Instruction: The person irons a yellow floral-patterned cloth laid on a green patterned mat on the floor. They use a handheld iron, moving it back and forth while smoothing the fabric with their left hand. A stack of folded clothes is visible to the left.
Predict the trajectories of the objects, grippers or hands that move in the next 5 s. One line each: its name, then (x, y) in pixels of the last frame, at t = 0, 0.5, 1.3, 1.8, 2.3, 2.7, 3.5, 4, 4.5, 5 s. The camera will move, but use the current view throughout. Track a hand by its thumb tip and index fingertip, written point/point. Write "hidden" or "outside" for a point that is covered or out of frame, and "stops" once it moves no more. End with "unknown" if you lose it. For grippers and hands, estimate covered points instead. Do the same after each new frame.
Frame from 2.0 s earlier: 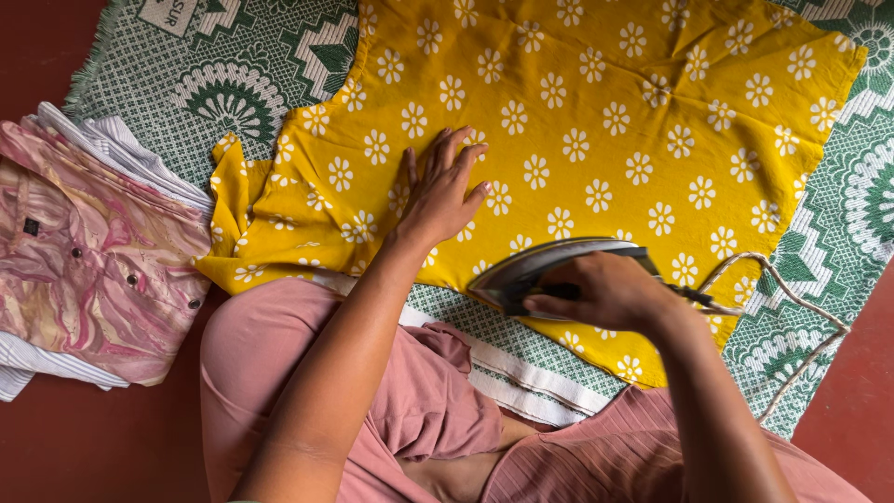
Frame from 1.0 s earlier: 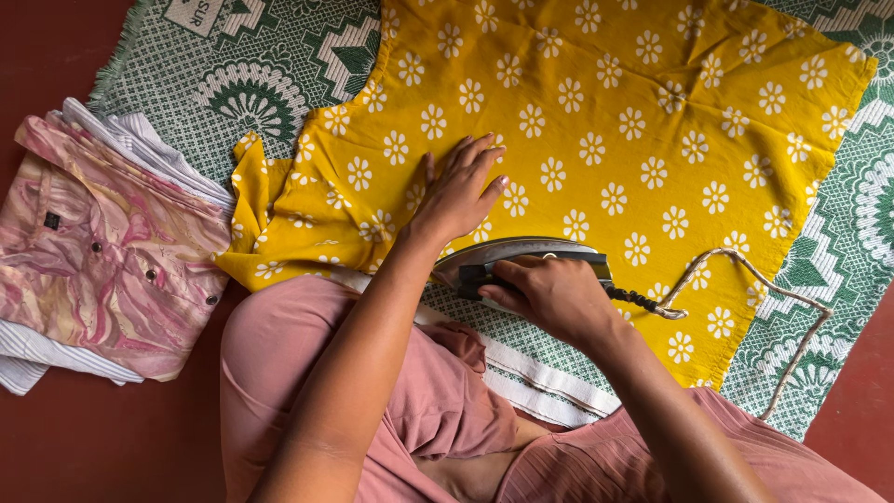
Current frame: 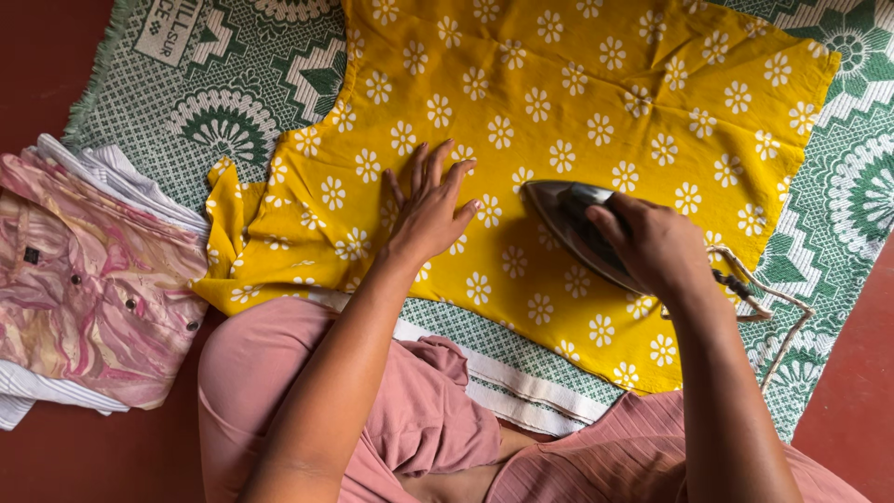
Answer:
black and silver clothes iron: (598, 235) (573, 242) (694, 236) (635, 253) (648, 218) (728, 234) (612, 266) (614, 228) (582, 262) (604, 240)
left hand: (476, 207)/(470, 163) (477, 208)/(470, 165) (477, 208)/(472, 163) (484, 212)/(477, 162) (495, 227)/(498, 164) (495, 226)/(500, 164) (492, 224)/(487, 159) (487, 209)/(480, 154) (481, 198)/(475, 152) (481, 198)/(475, 153)
right hand: (592, 213)/(606, 210) (568, 237)/(578, 225) (721, 195)/(722, 222) (636, 226)/(651, 231) (665, 176)/(675, 184) (773, 188)/(771, 208) (613, 255)/(622, 250) (626, 196)/(637, 202) (564, 288)/(560, 267) (603, 223)/(608, 216)

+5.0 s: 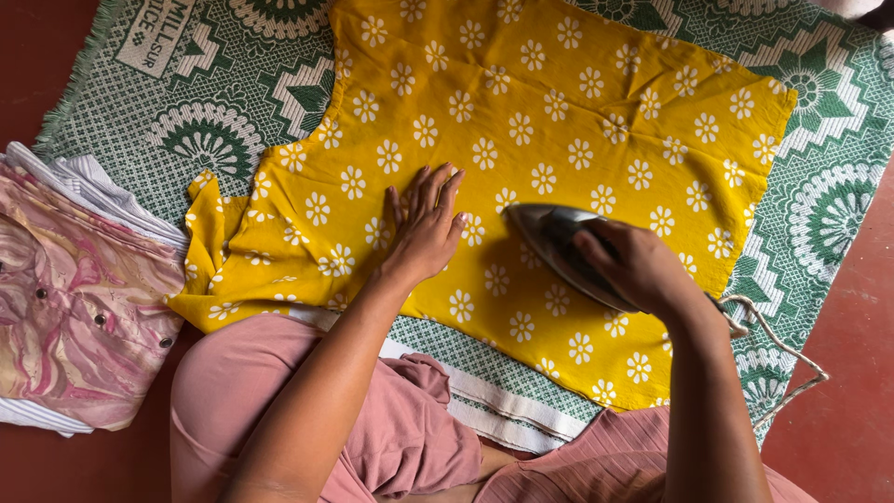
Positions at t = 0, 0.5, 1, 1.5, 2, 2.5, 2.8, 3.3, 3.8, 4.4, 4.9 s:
black and silver clothes iron: (581, 257) (591, 257) (564, 280) (554, 255) (634, 248) (602, 297) (567, 299) (492, 290) (547, 310) (649, 333) (625, 320)
left hand: (464, 216)/(458, 172) (462, 217)/(458, 172) (454, 221)/(454, 175) (455, 220)/(456, 176) (455, 219)/(455, 175) (455, 217)/(454, 172) (461, 225)/(453, 171) (467, 227)/(462, 181) (452, 256)/(460, 218) (451, 262)/(451, 239) (411, 233)/(420, 222)
right hand: (580, 241)/(584, 234) (592, 242)/(592, 231) (550, 309)/(547, 286) (550, 245)/(557, 234) (649, 216)/(653, 230) (597, 301)/(601, 295) (551, 314)/(562, 314) (465, 316)/(473, 291) (528, 319)/(535, 293) (652, 333)/(652, 315) (623, 319)/(624, 288)

